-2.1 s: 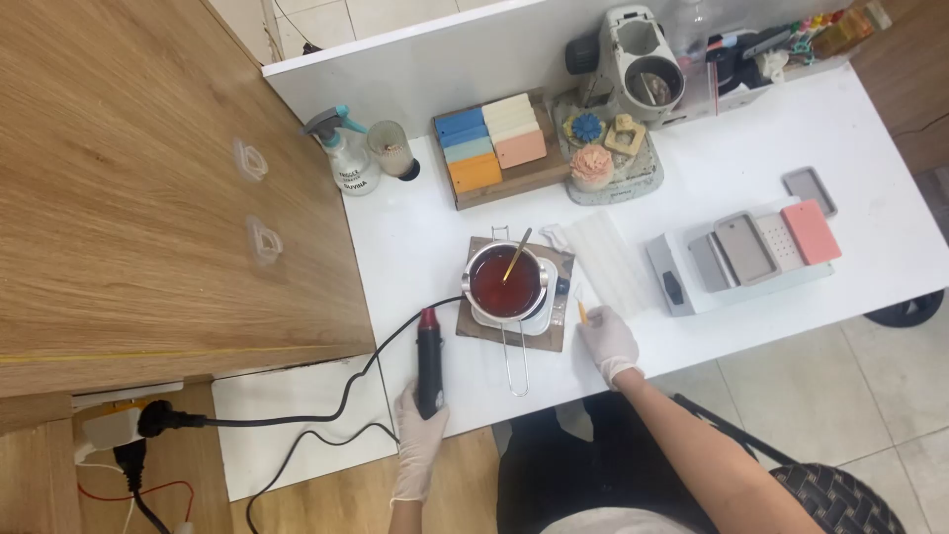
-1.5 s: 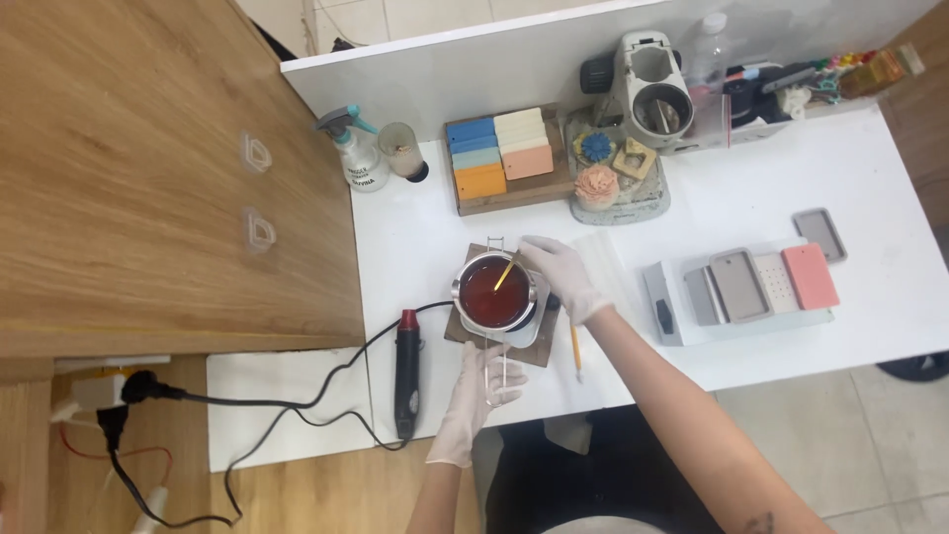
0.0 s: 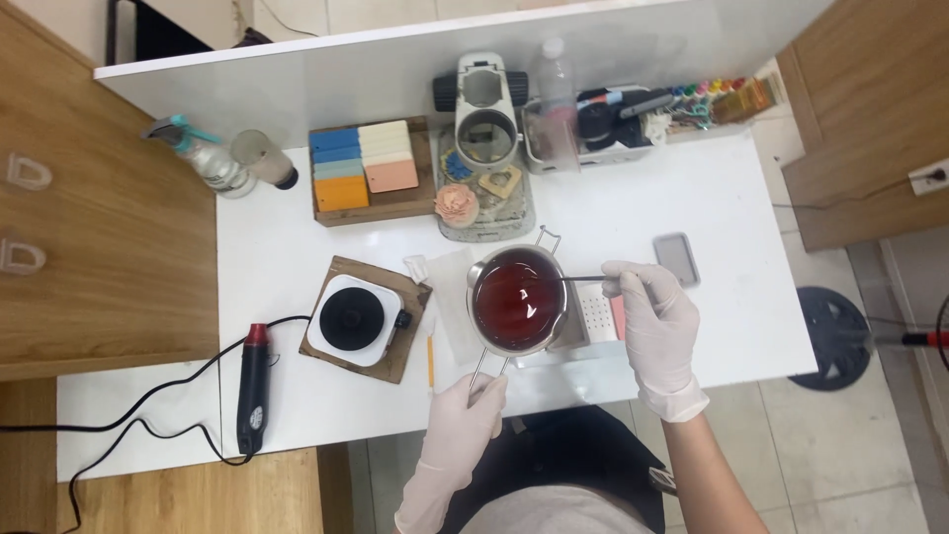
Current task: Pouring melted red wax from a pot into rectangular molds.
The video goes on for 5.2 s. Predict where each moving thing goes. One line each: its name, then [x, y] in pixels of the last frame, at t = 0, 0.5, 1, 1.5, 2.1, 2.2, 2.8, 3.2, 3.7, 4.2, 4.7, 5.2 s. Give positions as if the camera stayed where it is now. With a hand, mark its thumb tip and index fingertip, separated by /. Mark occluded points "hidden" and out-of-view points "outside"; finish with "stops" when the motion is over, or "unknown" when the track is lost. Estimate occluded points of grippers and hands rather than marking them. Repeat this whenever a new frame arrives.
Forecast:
steel melting pot with wire handle: [517, 300] [547, 310] [546, 306] [549, 308] [544, 309] [540, 307] [524, 297] [526, 302] stops
gold stirring spoon: [583, 279] [614, 310] [603, 304] [600, 311] [593, 317] [595, 319] [603, 338] [602, 341] [586, 305] [578, 309] [601, 333] [602, 347]
left hand: [504, 384]/[504, 402] [523, 392]/[523, 410] [523, 384]/[523, 396] [527, 381]/[526, 393] [522, 381]/[521, 390] [518, 379]/[517, 387] [505, 369]/[504, 376] stops
right hand: [626, 278]/[611, 271] [672, 311]/[658, 305] [671, 301]/[654, 296] [658, 304]/[641, 301] [659, 311]/[645, 306] [663, 314]/[649, 307] [661, 340]/[645, 333] [661, 349]/[649, 340] [648, 303]/[628, 301] [643, 303]/[626, 300] [671, 331]/[655, 325] [663, 354]/[650, 347]

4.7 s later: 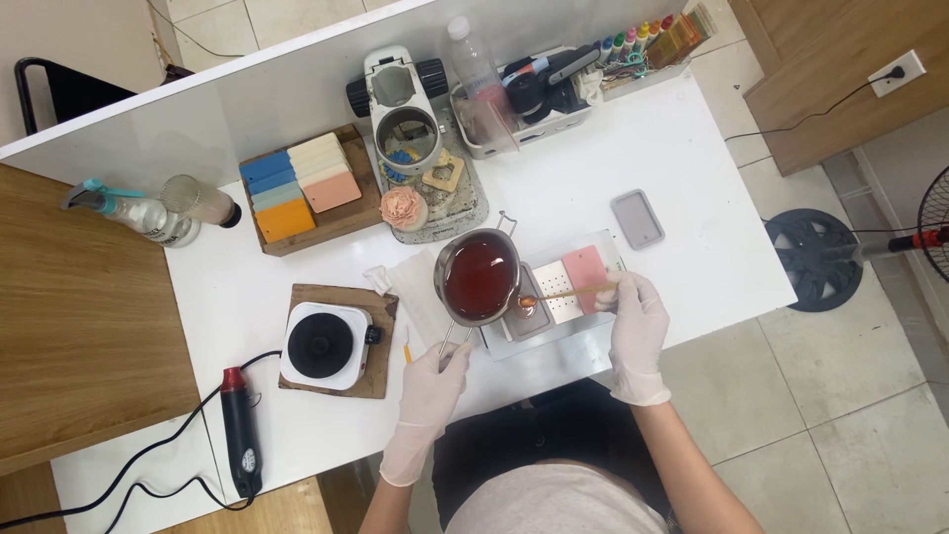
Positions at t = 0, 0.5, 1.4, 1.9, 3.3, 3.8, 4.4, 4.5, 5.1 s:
gold stirring spoon: [568, 294] [568, 308] [546, 275] stops
right hand: [625, 279]/[609, 276] [614, 304]/[601, 300] [597, 268]/[583, 266] stops

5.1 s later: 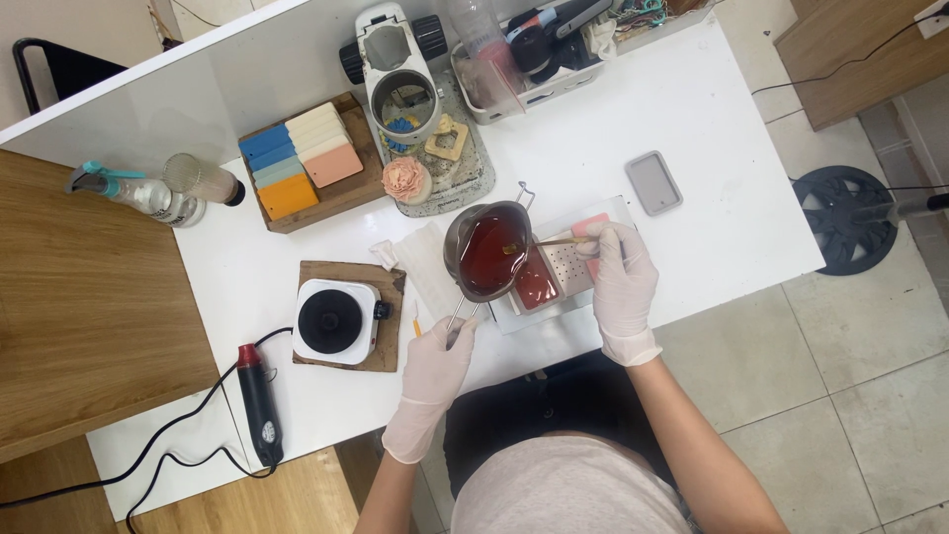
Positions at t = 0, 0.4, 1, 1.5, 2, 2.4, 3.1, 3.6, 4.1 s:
steel melting pot with wire handle: [489, 251] [490, 252] [489, 251] [488, 251] [488, 249] [489, 250] [491, 251] [321, 266] [49, 371]
gold stirring spoon: [552, 242] [552, 241] [551, 243] [552, 249] [559, 253] [555, 251] [524, 245] [123, 348] [123, 348]
left hand: [472, 326]/[468, 330] [473, 327]/[468, 329] [472, 327]/[468, 331] [473, 327]/[472, 332] [471, 325]/[471, 337] [472, 326]/[471, 342] [458, 316]/[471, 349] [302, 354]/[343, 388] [44, 521]/outside
right hand: [605, 233]/[587, 232] [606, 232]/[586, 232] [604, 233]/[586, 233] [611, 229]/[589, 228] [616, 229]/[596, 227] [610, 229]/[590, 228] [575, 217]/[553, 220] [439, 192]/[422, 195] [382, 232]/[383, 221]

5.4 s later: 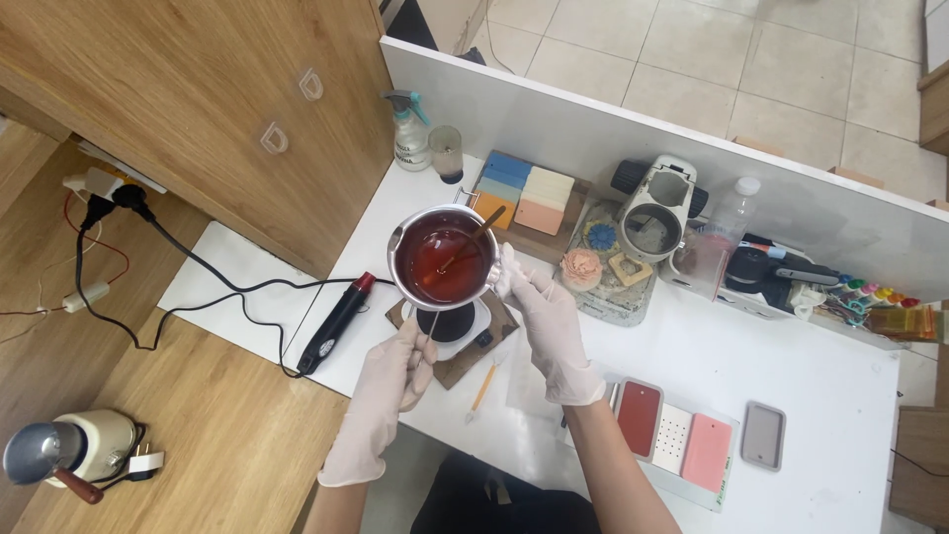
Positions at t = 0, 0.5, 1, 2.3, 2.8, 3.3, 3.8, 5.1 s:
steel melting pot with wire handle: [443, 257] [437, 262] [443, 283] [458, 291] [464, 291] [473, 302] stops
small crumpled tissue: [504, 273] [495, 304] [543, 302] [519, 272] stops
left hand: [409, 320]/[431, 358] [419, 329]/[444, 361] [427, 340]/[451, 366] [444, 347]/[465, 371] [445, 344]/[465, 367] [430, 328]/[444, 342] [357, 299]/[339, 278] [615, 391]/[607, 383]
right hand: [516, 276]/[501, 274] [508, 302]/[491, 301] [553, 303]/[551, 296] [568, 281]/[551, 280] [662, 273]/[636, 260] [896, 467]/[870, 441] [768, 461]/[799, 461] [768, 445]/[745, 426]

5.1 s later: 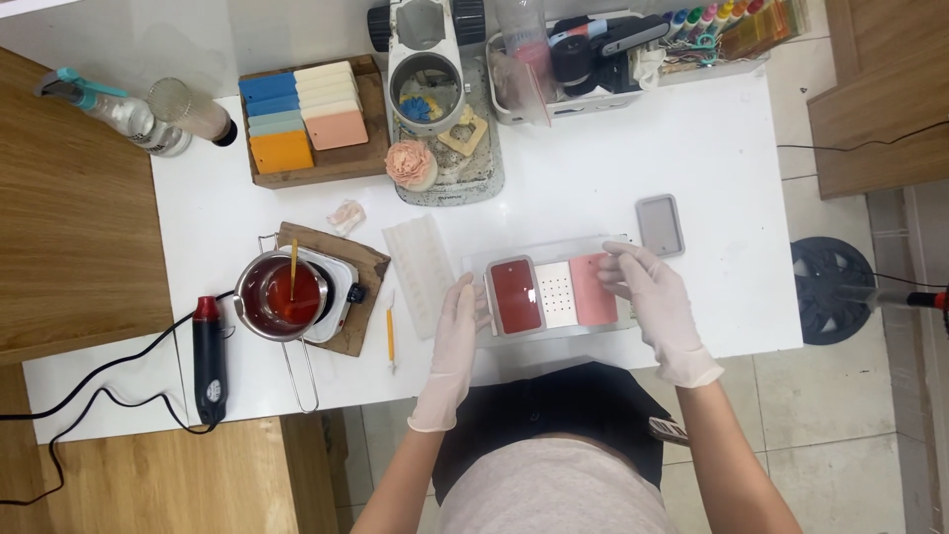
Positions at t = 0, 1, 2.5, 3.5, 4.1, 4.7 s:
gray rectangular silicone mold: [515, 295] [517, 289] [530, 286] [548, 282] [560, 281] [559, 283]
left hand: [465, 289]/[471, 276] [466, 274]/[484, 270] [478, 270]/[495, 269] [495, 268]/[509, 269] [503, 264]/[516, 269] [502, 269]/[517, 270]
right hand: [626, 259]/[605, 248] [673, 238]/[688, 231] [673, 235]/[689, 226] [669, 232]/[684, 226] [671, 230]/[681, 221] [678, 231]/[683, 226]

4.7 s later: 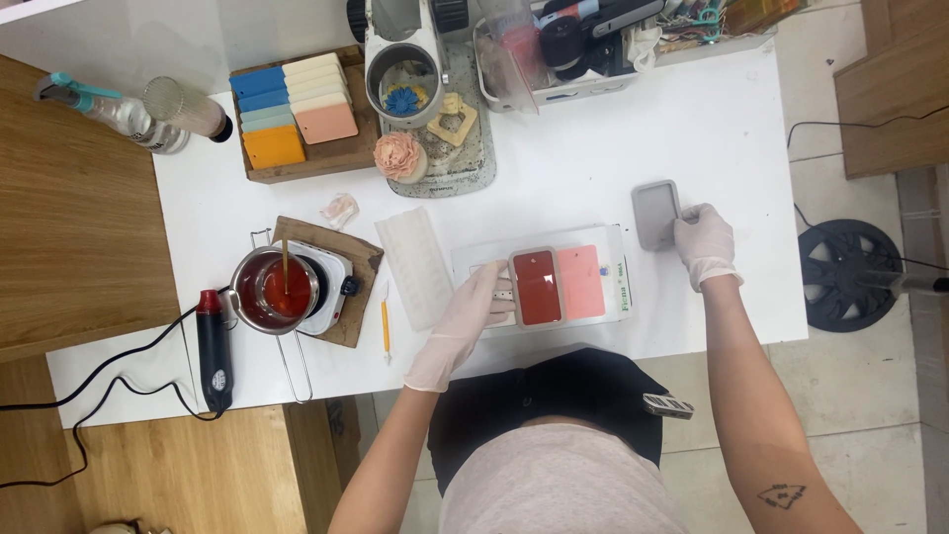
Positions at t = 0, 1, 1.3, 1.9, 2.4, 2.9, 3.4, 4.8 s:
gray rectangular silicone mold: [657, 215] [693, 225] [663, 259] [466, 336] [477, 307] [482, 297] [464, 302] [490, 279]
left hand: [490, 267]/[509, 266] [493, 267]/[513, 269] [490, 271]/[509, 267] [470, 326]/[472, 302] [473, 306]/[472, 280] [473, 302]/[462, 282] [455, 293]/[440, 279] [304, 330]/[345, 324]
right hand: [680, 223]/[686, 217] [722, 242]/[729, 237] [696, 278]/[701, 270] [501, 344]/[509, 328] [593, 336]/[604, 313] [627, 295]/[635, 273] [598, 238]/[600, 217] [315, 230]/[336, 201]

